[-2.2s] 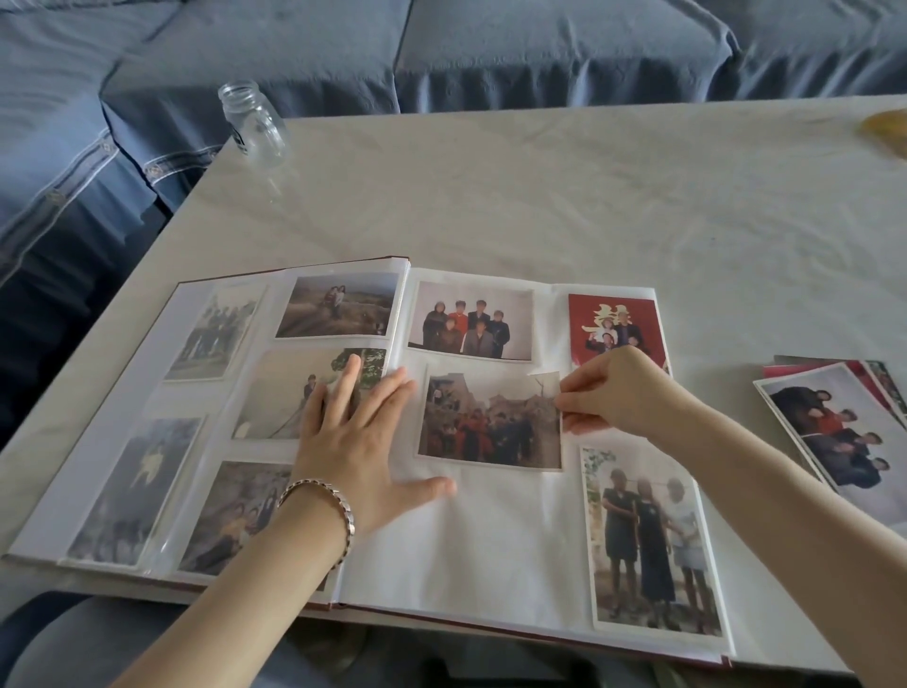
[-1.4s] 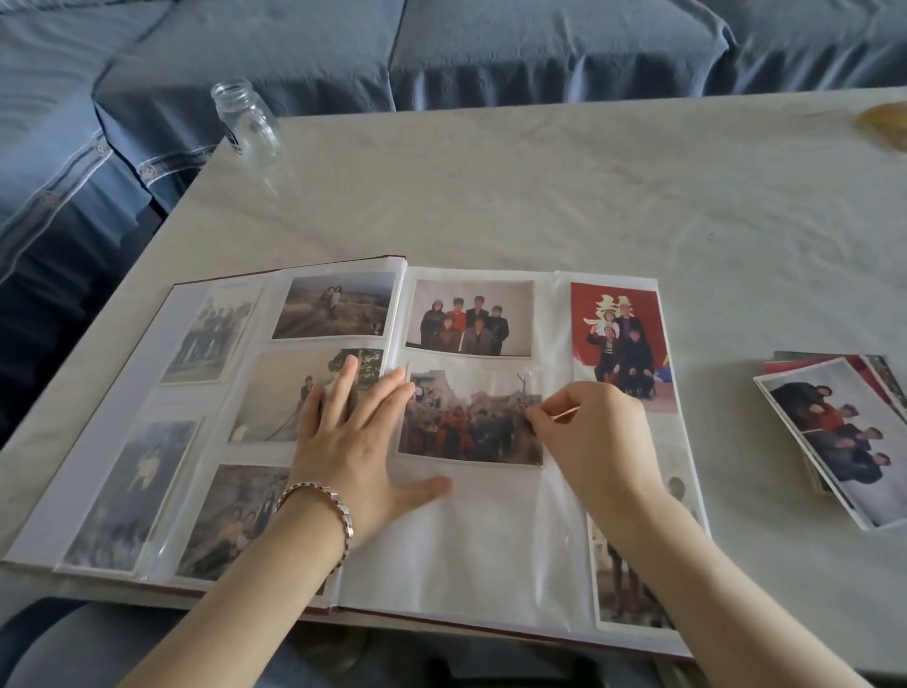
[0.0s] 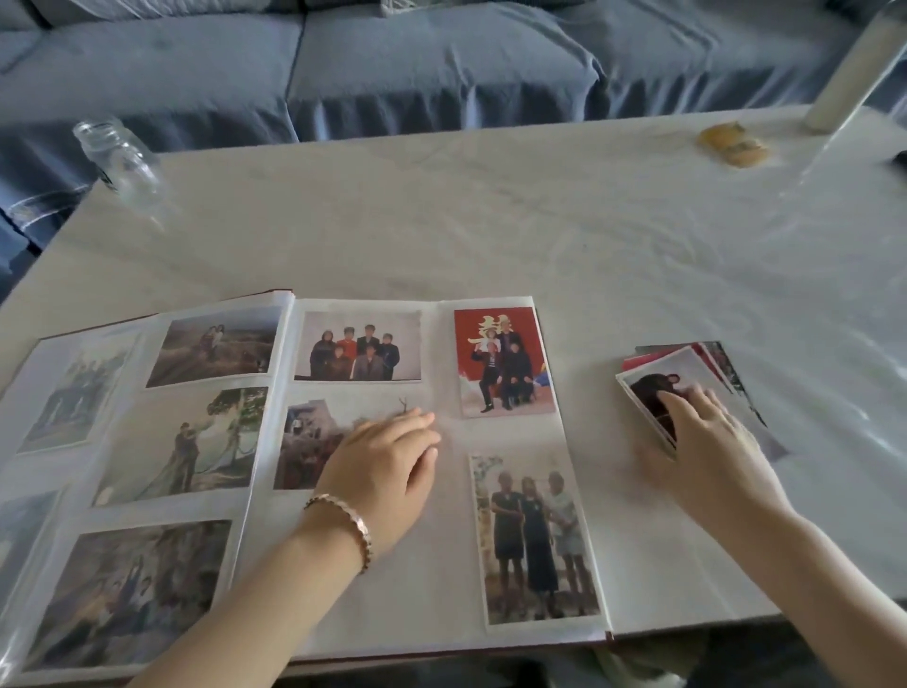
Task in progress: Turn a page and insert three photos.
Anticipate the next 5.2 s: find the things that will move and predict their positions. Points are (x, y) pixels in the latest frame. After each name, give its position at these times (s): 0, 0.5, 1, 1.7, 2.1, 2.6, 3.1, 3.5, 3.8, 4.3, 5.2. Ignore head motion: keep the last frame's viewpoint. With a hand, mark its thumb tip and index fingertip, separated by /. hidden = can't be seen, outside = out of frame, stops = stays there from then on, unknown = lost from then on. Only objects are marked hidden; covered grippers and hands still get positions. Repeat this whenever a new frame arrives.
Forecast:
family group portrait photo: (687, 404) (686, 401) (552, 431) (535, 440) (523, 519) (484, 579) (414, 583) (393, 585) (378, 579) (325, 585) (319, 584)
left hand: (427, 456)/(437, 442) (422, 486)/(434, 461) (493, 408)/(497, 413) (348, 434)/(345, 391) (340, 454)/(341, 398) (343, 450)/(345, 398) (327, 447)/(348, 403) (324, 438)/(349, 394) (325, 436)/(347, 390) (328, 440)/(345, 397) (322, 450)/(339, 412)
right hand: (639, 447)/(657, 396) (696, 421)/(675, 418) (526, 480)/(515, 463) (556, 457)/(561, 422) (551, 525)/(537, 488) (500, 566)/(506, 548) (482, 493)/(482, 506) (468, 507)/(466, 510) (456, 498)/(453, 505) (419, 504)/(418, 511) (428, 514)/(426, 508)

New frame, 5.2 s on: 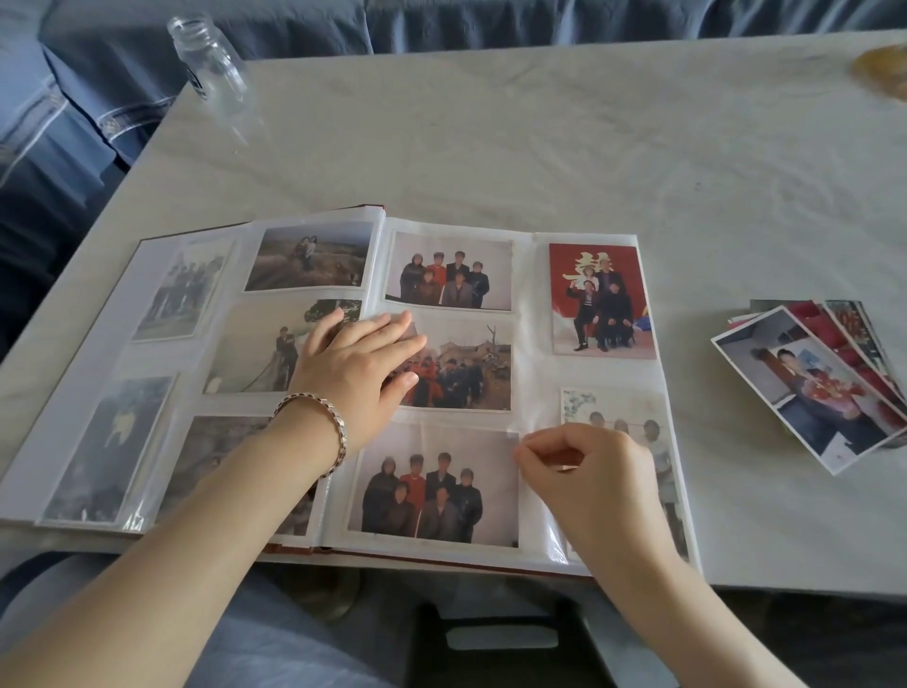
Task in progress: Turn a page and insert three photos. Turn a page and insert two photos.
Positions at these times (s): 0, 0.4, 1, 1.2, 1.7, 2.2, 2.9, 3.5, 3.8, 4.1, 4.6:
family group portrait photo: (435, 485) (430, 485) (453, 491) (453, 491) (453, 491) (453, 491) (453, 491) hidden hidden hidden hidden
photo of adults holding a baby: (809, 389) (809, 389) (809, 389) (809, 389) (809, 389) (809, 389) (791, 362) (680, 296) (547, 308) (480, 281) (507, 237)
plastic album sleeve page: (612, 376) (612, 376) (612, 376) (612, 376) (618, 371) (563, 350) (465, 358) stops
left hand: (412, 369)/(424, 336) (407, 375)/(420, 345) (403, 407)/(423, 400) (454, 424)/(474, 394) (661, 349)/(595, 340) (560, 319)/(537, 357) (558, 394)/(577, 336) (562, 365)/(529, 404) (589, 302)/(558, 352) (453, 258)/(458, 298) (489, 184)/(467, 174)
right hand: (515, 443)/(512, 438) (517, 443)/(524, 451) (525, 446)/(529, 450) (622, 393)/(643, 361) (654, 381)/(653, 351) (624, 369)/(634, 346) (745, 393)/(768, 345) (717, 346)/(694, 307) (576, 371)/(532, 300) (563, 409)/(537, 334) (522, 430)/(495, 386)

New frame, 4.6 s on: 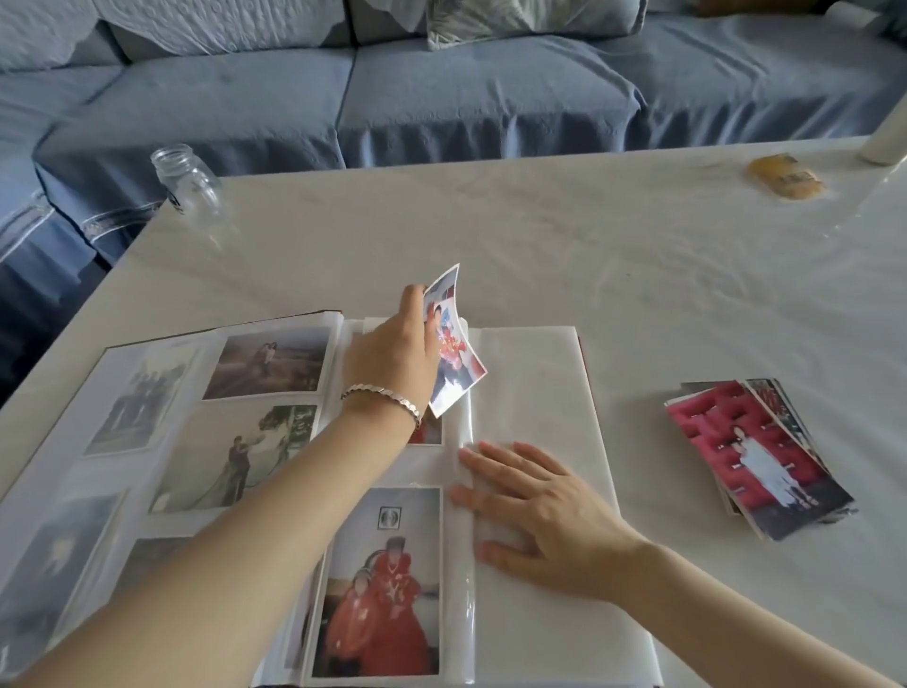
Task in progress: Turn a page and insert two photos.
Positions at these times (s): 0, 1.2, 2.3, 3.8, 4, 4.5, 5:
photo of adults holding a baby: (448, 343) (485, 392) (541, 390) stops
photo of children against red backdrop: (758, 458) (758, 458) (758, 458) (735, 434) (744, 431) (624, 421) (473, 447)
left hand: (429, 298)/(411, 287) (446, 370)/(440, 355) (506, 375)/(483, 335) (455, 478)/(475, 473) (463, 473)/(478, 472) (542, 465)/(532, 444) (446, 419)/(440, 405)
right hand: (473, 531)/(449, 483) (591, 442)/(596, 397) (595, 449)/(590, 408) (720, 454)/(728, 458) (743, 449)/(757, 478) (661, 457)/(635, 431) (583, 497)/(586, 448)

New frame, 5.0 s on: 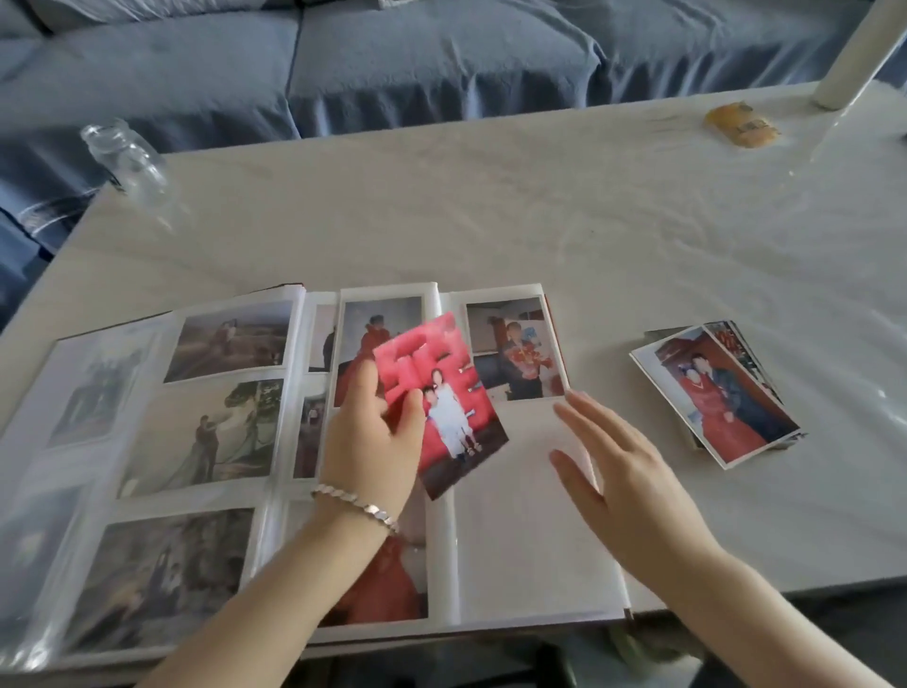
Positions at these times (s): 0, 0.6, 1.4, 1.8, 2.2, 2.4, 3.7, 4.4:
photo of children against red backdrop: (438, 404) (431, 438) (438, 511) (443, 525) (487, 525) (489, 524) (550, 517) (549, 512)
left hand: (412, 381)/(405, 368) (416, 413)/(416, 336) (417, 461)/(407, 414) (435, 483)/(423, 426) (450, 461)/(462, 425) (435, 475)/(458, 430) (487, 465)/(488, 431) (491, 472)/(491, 443)
right hand: (549, 445)/(551, 399) (552, 456)/(563, 401) (553, 457)/(563, 403) (552, 457)/(562, 402) (568, 456)/(563, 408) (580, 455)/(566, 408) (584, 452)/(562, 410) (607, 425)/(586, 422)

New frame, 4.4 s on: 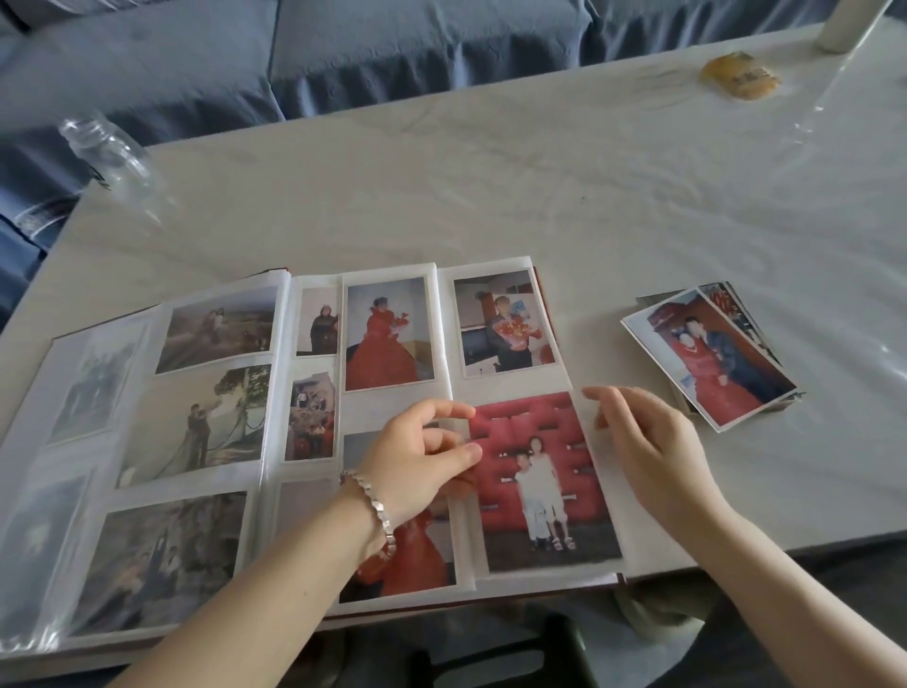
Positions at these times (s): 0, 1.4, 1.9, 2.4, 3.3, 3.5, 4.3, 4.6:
photo of couple in red dress and dark suit: (710, 357) (695, 336) (702, 331) (562, 351) (464, 391) (484, 368) (486, 280) (484, 285)
plastic album sleeve page: (519, 389) (390, 412) stops
left hand: (481, 443)/(481, 414) (459, 373)/(484, 378) (518, 366)/(557, 369) (526, 348)/(530, 347) (426, 326)/(422, 333) (402, 305)/(403, 300) (395, 359)/(363, 300) (394, 359)/(364, 300)
right hand: (597, 392)/(577, 389) (679, 354)/(677, 362) (700, 348)/(690, 345) (545, 394)/(539, 369) (499, 376)/(534, 406) (520, 361)/(543, 392) (515, 289)/(526, 326) (518, 294)/(520, 328)

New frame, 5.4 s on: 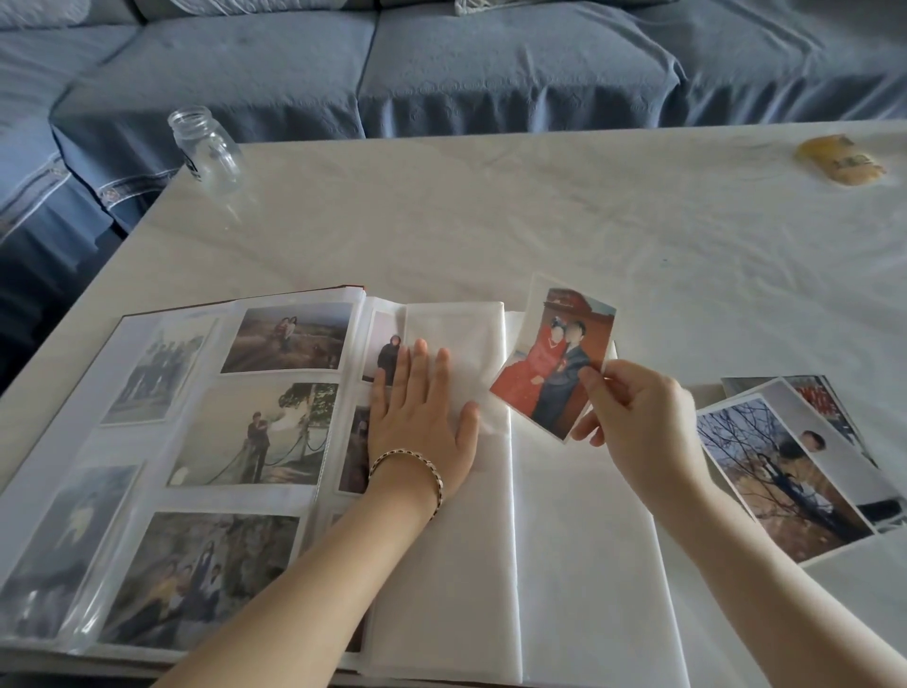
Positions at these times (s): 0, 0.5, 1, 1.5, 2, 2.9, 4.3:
photo of couple in red dress and dark suit: (554, 359) (524, 377) (473, 372) (450, 373) stops
photo of couple among bare trees: (782, 478) (782, 478) (782, 478) (782, 478) (782, 478) (754, 432) (608, 472)
left hand: (470, 399)/(439, 335) (468, 389)/(446, 337) (474, 407)/(441, 368) (468, 451)/(405, 364) (465, 450)/(406, 365) (466, 445)/(415, 370) (494, 505)/(458, 404)
right hand: (582, 370)/(589, 410) (557, 374)/(553, 405) (505, 360)/(509, 393) (504, 375)/(486, 391) (482, 366)/(492, 386) (727, 453)/(734, 449) (634, 490)/(635, 509)

